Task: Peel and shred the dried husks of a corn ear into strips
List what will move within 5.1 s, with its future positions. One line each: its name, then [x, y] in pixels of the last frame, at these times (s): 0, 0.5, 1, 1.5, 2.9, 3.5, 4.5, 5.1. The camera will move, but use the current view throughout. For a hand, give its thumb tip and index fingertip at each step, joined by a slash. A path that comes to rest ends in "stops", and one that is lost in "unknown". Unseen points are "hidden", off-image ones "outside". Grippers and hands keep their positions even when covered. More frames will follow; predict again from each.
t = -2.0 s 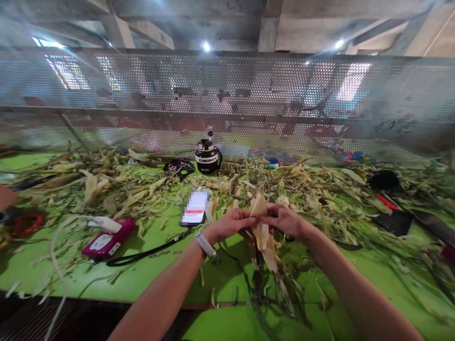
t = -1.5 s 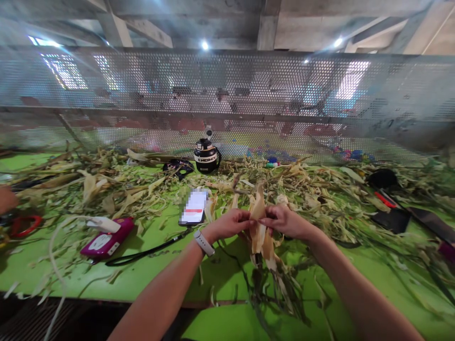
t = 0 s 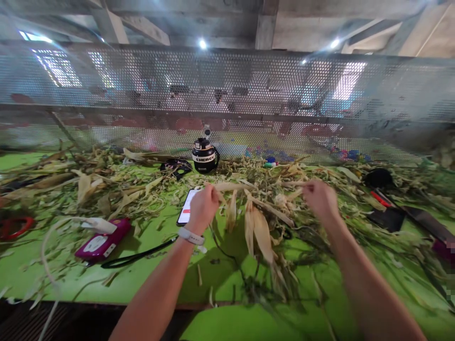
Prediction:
dried corn husk strips: [222, 188] [193, 176] [183, 177] [251, 211] [252, 214] [253, 208] [253, 212] [253, 207]
left hand: [215, 194]/[218, 197] [191, 179]/[193, 178] [182, 178]/[183, 178] [252, 212]/[242, 218] [256, 222]/[254, 219] [257, 216]/[250, 211] [251, 219]/[251, 199] [253, 217]/[253, 200]
right hand: [304, 191]/[300, 193] [350, 180]/[357, 187] unknown

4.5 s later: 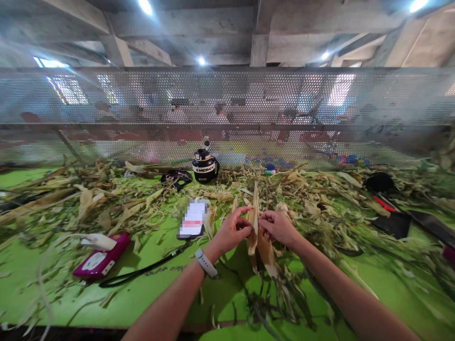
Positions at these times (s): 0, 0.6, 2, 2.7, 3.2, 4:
dried corn husk strips: [254, 222] [254, 217] [254, 224] [257, 227] [257, 231] [257, 237]
left hand: [253, 230]/[251, 208] [254, 227]/[254, 209] [254, 238]/[251, 240] [260, 235]/[251, 240] [258, 236]/[250, 240] [260, 245]/[252, 248]
right hand: [256, 221]/[261, 225] [257, 217]/[260, 222] [261, 232]/[260, 235] [263, 233]/[258, 234] [256, 233]/[259, 238] [256, 242]/[263, 248]

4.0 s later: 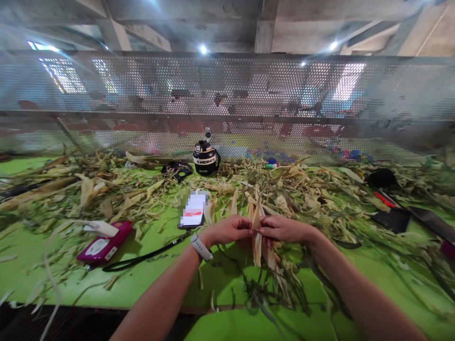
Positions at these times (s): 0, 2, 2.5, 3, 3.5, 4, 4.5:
dried corn husk strips: [257, 228] [335, 217] [214, 196] [217, 193] [255, 208] [235, 195] [235, 195]
left hand: [260, 236]/[252, 239] [217, 200]/[216, 204] [212, 198]/[214, 204] [221, 191]/[224, 200] [262, 216]/[261, 218] [245, 201]/[245, 206] [243, 201]/[247, 209]
right hand: [256, 233]/[262, 239] [321, 202]/[324, 214] unknown

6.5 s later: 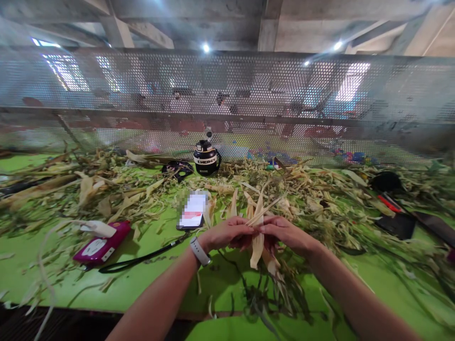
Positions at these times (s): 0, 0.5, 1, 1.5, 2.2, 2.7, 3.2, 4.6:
dried corn husk strips: [257, 225] [257, 230] [257, 232] [257, 233] [254, 222] [249, 220] [257, 225] [248, 208]
left hand: [257, 230]/[251, 238] [256, 232]/[250, 242] [255, 233]/[247, 243] [257, 236]/[248, 244] [247, 225]/[243, 237] [251, 222]/[248, 233] [257, 227]/[249, 235] [251, 211]/[246, 217]
right hand: [256, 230]/[258, 239] [257, 233]/[255, 243] [258, 234]/[262, 242] [256, 236]/[256, 244] [261, 241]/[268, 251] [278, 235]/[280, 238] [256, 228]/[261, 232] [250, 225]/[255, 236]

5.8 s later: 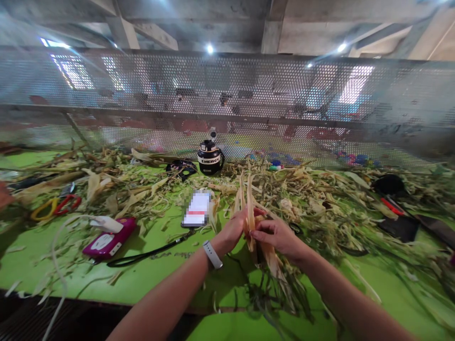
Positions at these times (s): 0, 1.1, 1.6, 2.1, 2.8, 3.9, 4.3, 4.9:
left hand: [252, 208]/[261, 214] [250, 209]/[256, 219] [247, 201]/[250, 203] [252, 204]/[255, 206] [258, 211]/[265, 218] [257, 209]/[262, 213] [255, 209]/[260, 212] [250, 204]/[254, 201]

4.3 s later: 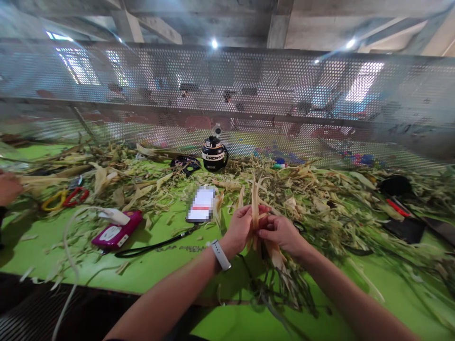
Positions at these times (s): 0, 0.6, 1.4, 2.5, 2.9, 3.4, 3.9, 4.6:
dried corn husk strips: [255, 210] [260, 213] [256, 214] [262, 229] [265, 228] [262, 199] [262, 199] [270, 200]
left hand: [260, 206]/[265, 209] [255, 201]/[259, 198] [258, 205]/[263, 202] unknown
right hand: [254, 236]/[257, 230] [257, 233]/[257, 231] [258, 235]/[257, 222] [264, 226]/[257, 220] [279, 230]/[278, 240] [273, 206]/[274, 218] [265, 215]/[260, 223] [270, 212]/[261, 212]

